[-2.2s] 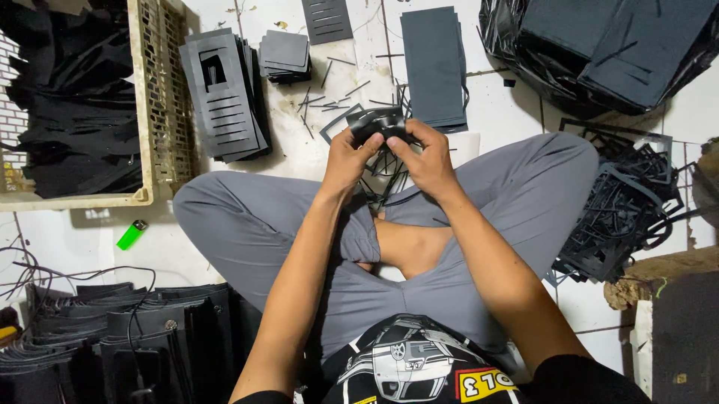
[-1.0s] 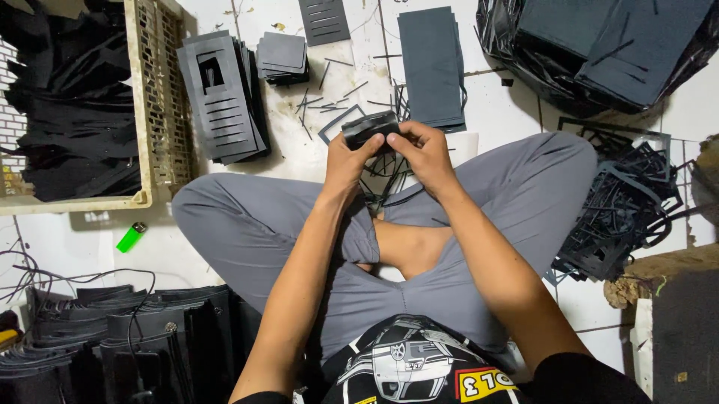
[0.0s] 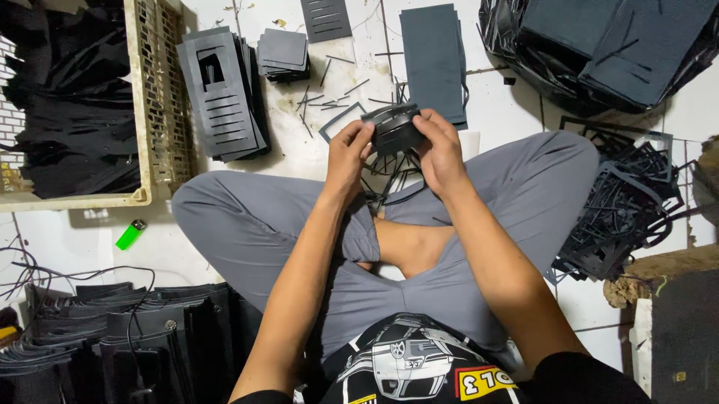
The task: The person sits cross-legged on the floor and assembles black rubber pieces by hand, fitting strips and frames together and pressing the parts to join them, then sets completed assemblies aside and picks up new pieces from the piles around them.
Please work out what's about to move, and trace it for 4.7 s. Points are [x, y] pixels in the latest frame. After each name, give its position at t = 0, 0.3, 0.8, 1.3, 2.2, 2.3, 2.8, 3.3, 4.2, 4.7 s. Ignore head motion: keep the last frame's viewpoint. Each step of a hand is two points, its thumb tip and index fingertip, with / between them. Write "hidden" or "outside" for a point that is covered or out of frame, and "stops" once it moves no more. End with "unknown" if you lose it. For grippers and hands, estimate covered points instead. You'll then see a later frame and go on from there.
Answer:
black slotted rubber panel with window: [392, 128] [391, 125] [394, 125] [397, 129] [381, 132] [375, 127] [392, 129] stops
left hand: [371, 126]/[376, 128] [378, 128]/[377, 128] [381, 130]/[380, 133] [378, 132]/[379, 147] [349, 122]/[361, 134] [345, 122]/[357, 133] [371, 127]/[377, 142] [370, 125]/[380, 148] [378, 127]/[383, 133] [385, 130]/[383, 134]
right hand: [417, 118]/[413, 122] [389, 137]/[395, 138] [393, 132]/[397, 132] [388, 139]/[395, 135] [418, 119]/[416, 129] [423, 120]/[420, 130] [397, 136]/[397, 133] [387, 143]/[387, 133] [390, 139]/[390, 139] [395, 135]/[395, 134]

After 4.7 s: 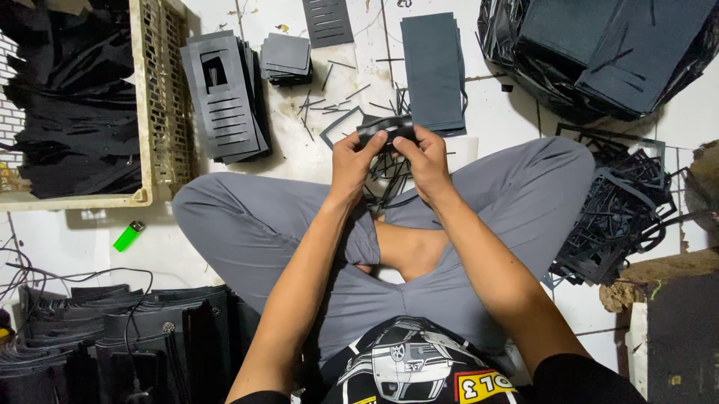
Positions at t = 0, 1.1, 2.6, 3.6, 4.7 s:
black slotted rubber panel with window: [386, 131] [381, 134] [386, 133] [357, 112] [226, 97]
left hand: [385, 133]/[383, 138] [373, 128]/[367, 132] [354, 120]/[365, 113] [332, 117]/[330, 98] [172, 110]/[162, 82]
right hand: [395, 139]/[394, 138] [396, 137]/[393, 139] [417, 143]/[419, 151] [403, 153]/[391, 133] [257, 113]/[253, 88]

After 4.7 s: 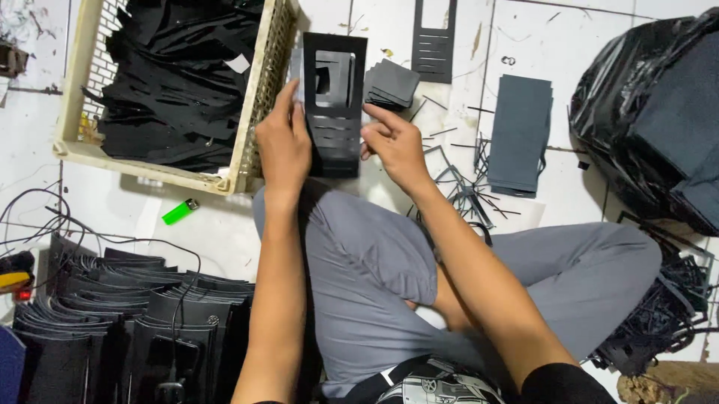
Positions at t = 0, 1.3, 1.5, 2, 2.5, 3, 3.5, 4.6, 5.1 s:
black slotted rubber panel with window: [520, 134] [520, 134] [520, 134] [517, 135] [521, 137] [511, 137] [526, 134] [461, 181] [463, 203]
small black rubber square cutout: hidden hidden hidden hidden hidden hidden hidden [465, 155] [465, 181]
left hand: [295, 109]/[297, 81] [494, 199]/[502, 185] [496, 196]/[503, 183] [497, 195]/[506, 186] [501, 199]/[504, 191] [499, 190]/[495, 176] [502, 176]/[498, 174] [458, 178]/[462, 159] [457, 203]/[456, 202]
right hand: [365, 131]/[366, 106] [535, 187]/[529, 180] [542, 187]/[534, 180] [537, 184]/[532, 176] [531, 180]/[527, 171] [521, 184]/[525, 175] [533, 185]/[524, 177] [480, 203]/[479, 207] [469, 199]/[476, 183]

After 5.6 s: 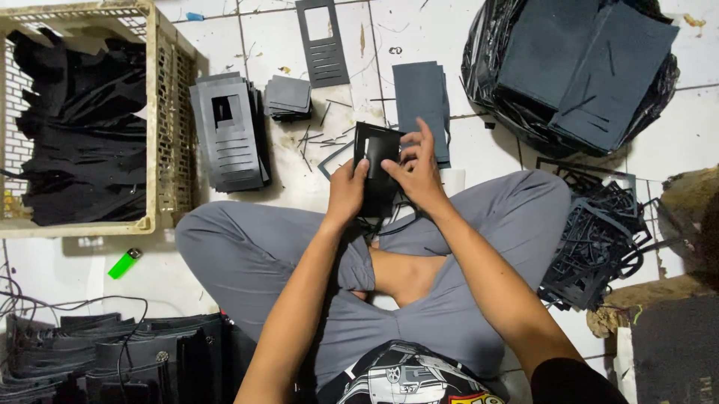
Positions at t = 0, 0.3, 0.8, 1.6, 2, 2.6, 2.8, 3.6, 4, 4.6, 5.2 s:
black slotted rubber panel with window: [376, 172] [377, 176] [372, 192] [364, 184] [397, 165] [385, 201] [397, 192] [400, 177] [384, 173] [371, 168] [356, 159]
small black rubber square cutout: [383, 150] [392, 145] [396, 138] [291, 94] stops
left hand: [364, 161]/[369, 176] [358, 163]/[368, 174] [367, 166]/[369, 175] [349, 146]/[353, 147] [383, 158]/[391, 158] [346, 152]/[350, 157] [352, 153]/[356, 162] [364, 158]/[357, 144] [366, 160]/[370, 169] [340, 153]/[349, 148] [316, 152]/[329, 147]
right hand: [385, 163]/[421, 123] [398, 151]/[403, 146] [396, 138]/[405, 128] [336, 99]/[334, 89] [419, 154]/[413, 149] [385, 180]/[380, 178] [413, 155]/[408, 158] [432, 145]/[425, 148] [414, 161]/[404, 145] [372, 194]/[372, 191] [369, 217]/[372, 199]

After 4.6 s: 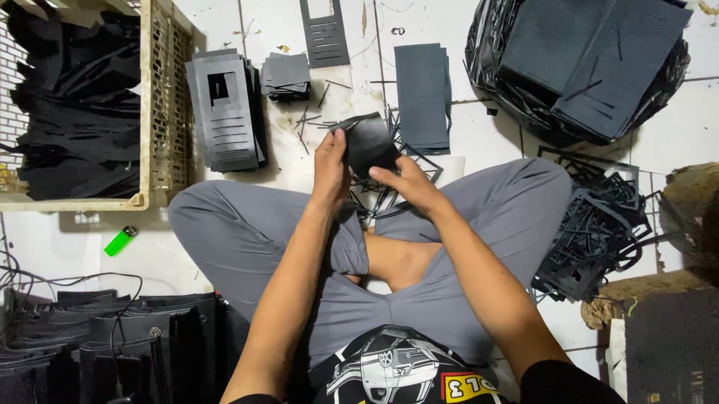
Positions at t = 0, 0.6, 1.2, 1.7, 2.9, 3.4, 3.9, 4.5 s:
black slotted rubber panel with window: [370, 146] [355, 136] [380, 160] [378, 152] [376, 161] [377, 165] [384, 153] [377, 153]
left hand: [338, 129]/[349, 124] [314, 127]/[328, 123] [370, 144]/[376, 153] [375, 141]/[376, 144] [377, 150]/[375, 151] [362, 139]/[365, 147] [367, 138]/[366, 156] [360, 136]/[353, 160]
right hand: [369, 172]/[369, 169] [365, 196]/[369, 179] [389, 144]/[388, 139] [389, 154]/[404, 119] [378, 158]/[379, 157] [389, 150]/[385, 151] [386, 146]/[402, 131] [419, 133]/[416, 133]

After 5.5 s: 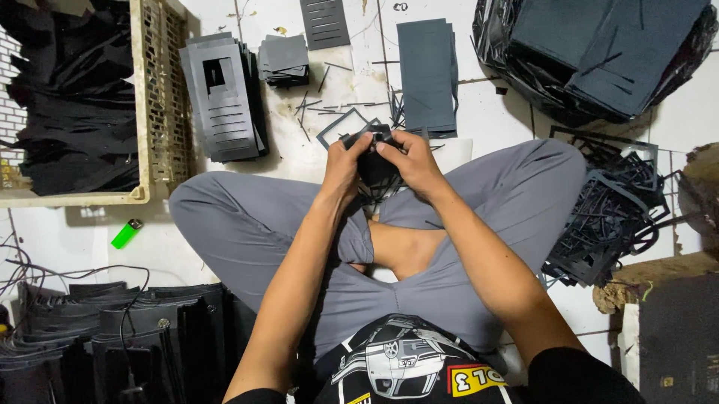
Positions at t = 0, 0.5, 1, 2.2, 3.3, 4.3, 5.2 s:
black slotted rubber panel with window: [373, 154] [376, 148] [377, 149] [381, 150] [363, 142] [381, 152] [373, 144]
left hand: [368, 134]/[369, 144] [378, 134]/[374, 142] [377, 134]/[377, 141] [361, 126]/[371, 140] [334, 119]/[349, 134] [371, 136]/[377, 146] [367, 135]/[372, 147]
right hand: [375, 146]/[375, 147] [379, 144]/[380, 145] [387, 147]/[386, 146] [396, 138]/[387, 132] [420, 121]/[421, 117] [380, 145]/[380, 151] [379, 154]/[377, 152]

